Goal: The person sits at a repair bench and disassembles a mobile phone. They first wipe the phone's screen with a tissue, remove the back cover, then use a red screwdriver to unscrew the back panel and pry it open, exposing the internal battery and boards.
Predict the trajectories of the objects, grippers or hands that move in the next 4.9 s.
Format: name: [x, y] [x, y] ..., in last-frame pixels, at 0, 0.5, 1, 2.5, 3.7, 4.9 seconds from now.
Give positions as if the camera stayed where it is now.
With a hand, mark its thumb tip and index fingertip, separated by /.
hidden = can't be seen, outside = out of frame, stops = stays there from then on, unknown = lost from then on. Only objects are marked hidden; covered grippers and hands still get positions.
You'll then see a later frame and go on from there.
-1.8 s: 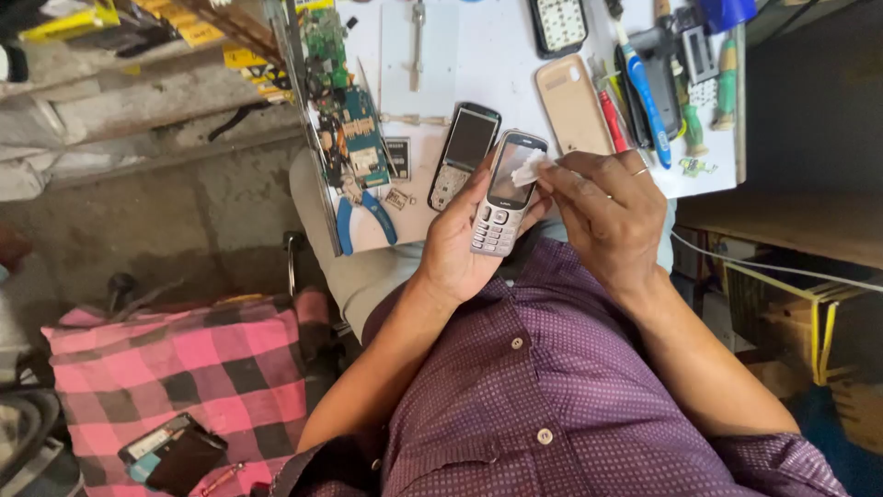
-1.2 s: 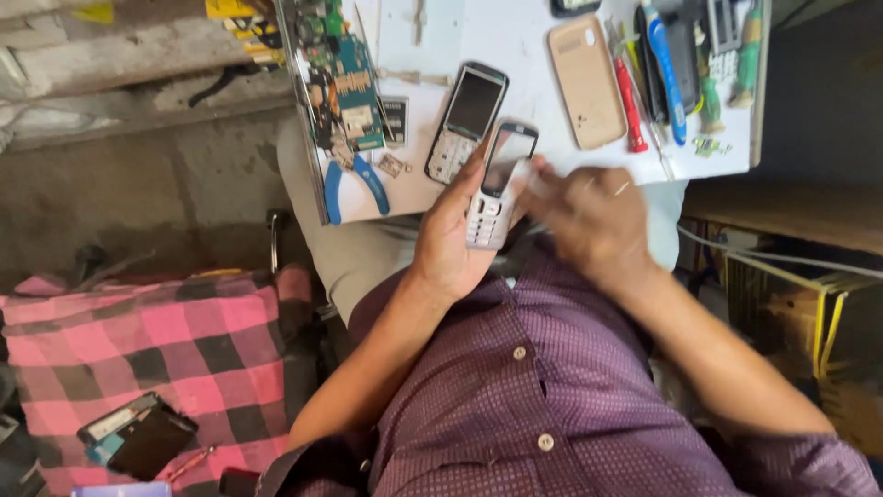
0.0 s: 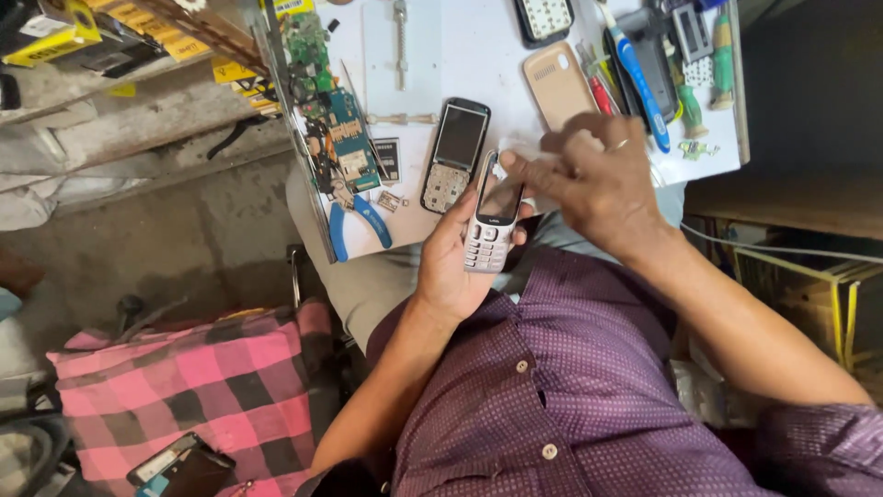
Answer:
silver phone front cover with keypad: [493, 215] [479, 208] [493, 216] [478, 213] [455, 202] [435, 191]
white tissue: [531, 160] [504, 164] [501, 172] [475, 184] [470, 193] [540, 134]
left hand: [466, 196]/[499, 173] [452, 191]/[486, 167] [460, 194]/[495, 172] [448, 192]/[479, 172] [423, 188]/[462, 151] [396, 185]/[418, 145]
right hand: [526, 184]/[498, 160] [521, 188]/[489, 168] [524, 199]/[494, 166] [505, 215]/[473, 183] [501, 251]/[477, 201] [556, 126]/[550, 125]

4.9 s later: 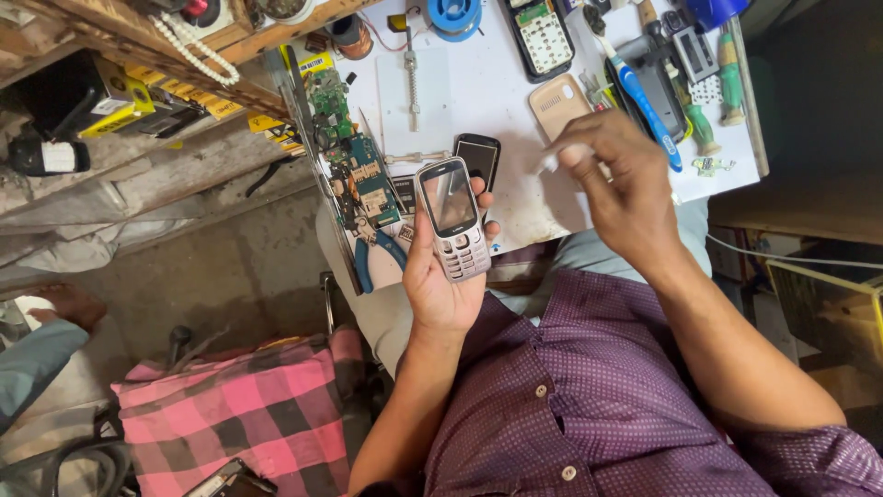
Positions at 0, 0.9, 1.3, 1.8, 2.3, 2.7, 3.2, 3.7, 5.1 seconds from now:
silver phone front cover with keypad: [453, 220] [460, 223] [467, 225] [478, 230] [448, 214] [468, 170] [516, 183] [547, 201] [626, 140]
black phone body: [475, 160] [475, 160] [475, 160] [475, 160] [475, 160] [475, 160] [475, 160] [475, 160] [498, 192]
white tissue: [549, 162] [491, 188] [480, 185] [511, 139] [545, 89] [575, 46] stops
left hand: [415, 217]/[434, 177] [429, 221]/[450, 177] [438, 223]/[459, 179] [449, 224]/[467, 187] [416, 214]/[430, 173] [463, 179]/[455, 130] [504, 216]/[495, 197] [530, 233]/[524, 223] [474, 200]/[494, 157]
right hand: [564, 153]/[560, 152] [509, 199]/[495, 182] [502, 209]/[483, 185] [503, 199]/[479, 190] [597, 92]/[597, 90] [501, 227]/[498, 175] [538, 202]/[536, 166] [556, 235]/[553, 192] [626, 173]/[625, 134]

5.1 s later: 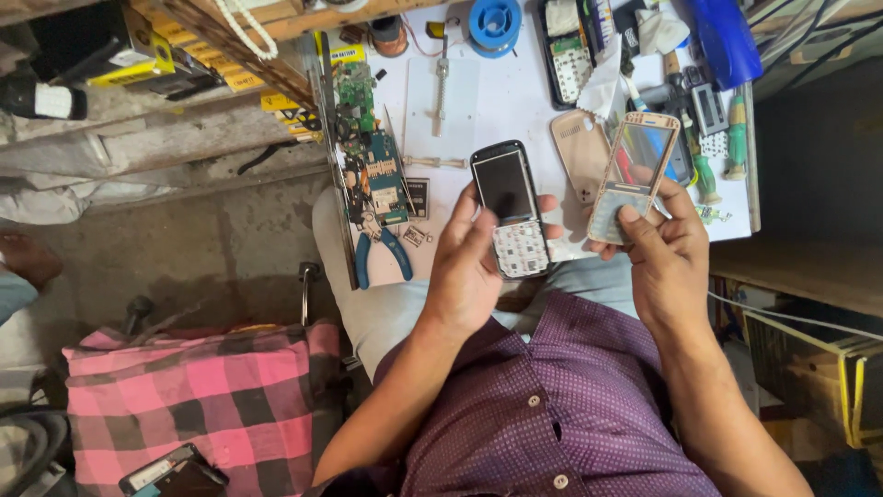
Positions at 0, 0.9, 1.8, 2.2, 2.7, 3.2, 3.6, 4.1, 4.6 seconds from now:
silver phone front cover with keypad: [632, 179] [587, 193] [541, 209] [535, 213] [525, 213] [531, 220] [547, 231] hidden hidden
black phone body: [510, 210] [495, 211] [512, 216] [513, 216] [516, 219] [525, 223] [547, 242] [563, 240] [548, 250]
left hand: [485, 214]/[507, 175] [458, 201]/[513, 176] [491, 206]/[522, 185] [497, 211]/[521, 188] [508, 215]/[521, 184] [515, 216]/[516, 183] [514, 240]/[519, 219] [541, 251]/[530, 224] [525, 246]/[525, 228]
right hand: [627, 210]/[631, 174] [626, 199]/[579, 182] [563, 229]/[545, 195] [551, 239]/[540, 202] [533, 252]/[532, 205] [531, 261]/[531, 212] [574, 255]/[559, 223] [600, 248]/[595, 220] [569, 243]/[552, 231]

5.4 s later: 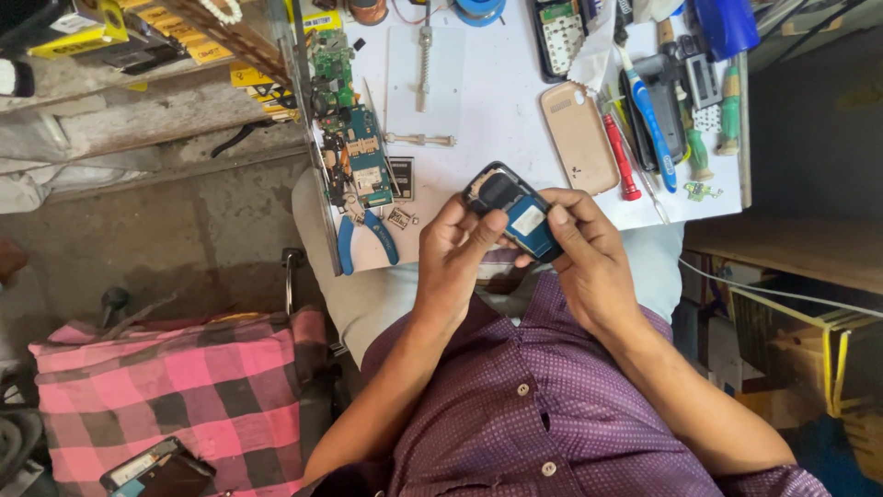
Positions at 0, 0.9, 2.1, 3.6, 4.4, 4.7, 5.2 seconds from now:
black phone body: [516, 213] [454, 194] [545, 165] [528, 141] [519, 125] [497, 162] [504, 164]
red screwdriver: [618, 153] [618, 153] [613, 165] [749, 161] [641, 152] [667, 147] [654, 149]
left hand: [500, 215]/[504, 198] [437, 175]/[462, 160] [568, 156]/[569, 145] [556, 166]/[538, 110] [541, 138]/[522, 96] [521, 183]/[476, 113] [544, 172]/[533, 136]
right hand: [559, 211]/[535, 203] [622, 211]/[631, 194] [611, 208]/[626, 154] [764, 150]/[754, 155] [629, 154]/[666, 121] [657, 145]/[697, 118] [651, 150]/[683, 118]

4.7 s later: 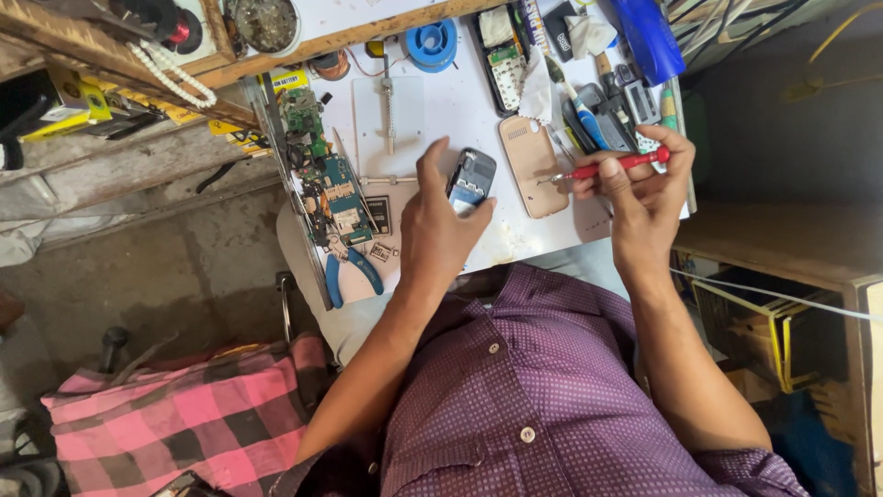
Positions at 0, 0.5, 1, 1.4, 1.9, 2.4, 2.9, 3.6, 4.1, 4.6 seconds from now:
red screwdriver: [615, 164] [605, 167] [598, 167] [593, 172] [584, 175] [573, 180] [599, 168] [572, 184] [545, 198] [538, 199]
left hand: [491, 202]/[443, 143] [508, 196]/[495, 165] [516, 206]/[513, 191] [514, 196]/[513, 186] [512, 202]/[507, 191] [505, 210]/[497, 198] [489, 203]/[447, 153] [465, 189]/[457, 162] [465, 188]/[455, 153] [472, 190]/[462, 154]
right hand: [609, 160]/[642, 133] [604, 164]/[630, 133] [602, 164]/[622, 132] [595, 170]/[618, 138] [585, 174]/[611, 141] [572, 183]/[595, 148] [595, 168]/[629, 133] [560, 192]/[596, 164] [533, 208]/[562, 190] [526, 209]/[554, 190]

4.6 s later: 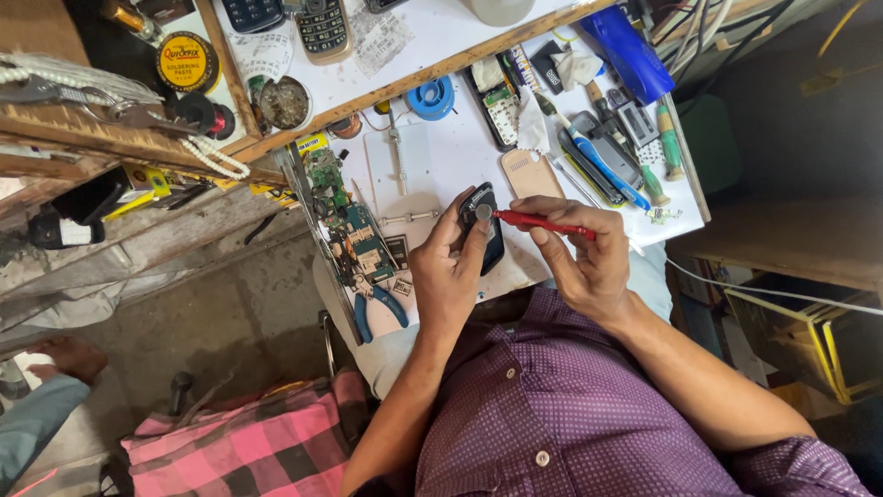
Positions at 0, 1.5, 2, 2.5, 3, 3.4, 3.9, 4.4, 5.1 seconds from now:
black phone body: [481, 229] [522, 255] [523, 251] [523, 249] [514, 249] [497, 242] [496, 247] stops
red screwdriver: [544, 224] [511, 195] [508, 187] [508, 184] [615, 137] [643, 175] [566, 203] [583, 181] [568, 184]
left hand: [484, 220]/[471, 187] [521, 225]/[512, 215] [523, 221]/[511, 207] [523, 218]/[510, 210] [510, 224]/[500, 210] [500, 221]/[481, 190] [497, 224]/[479, 189] [501, 228]/[506, 215] [504, 231]/[507, 225]
right hand: [535, 234]/[558, 214] [504, 199]/[515, 175] [500, 193]/[506, 169] [507, 188]/[509, 162] [600, 149]/[666, 108] [642, 174]/[686, 143] [569, 208]/[576, 183] [586, 172]/[613, 140] [567, 179]/[594, 148]

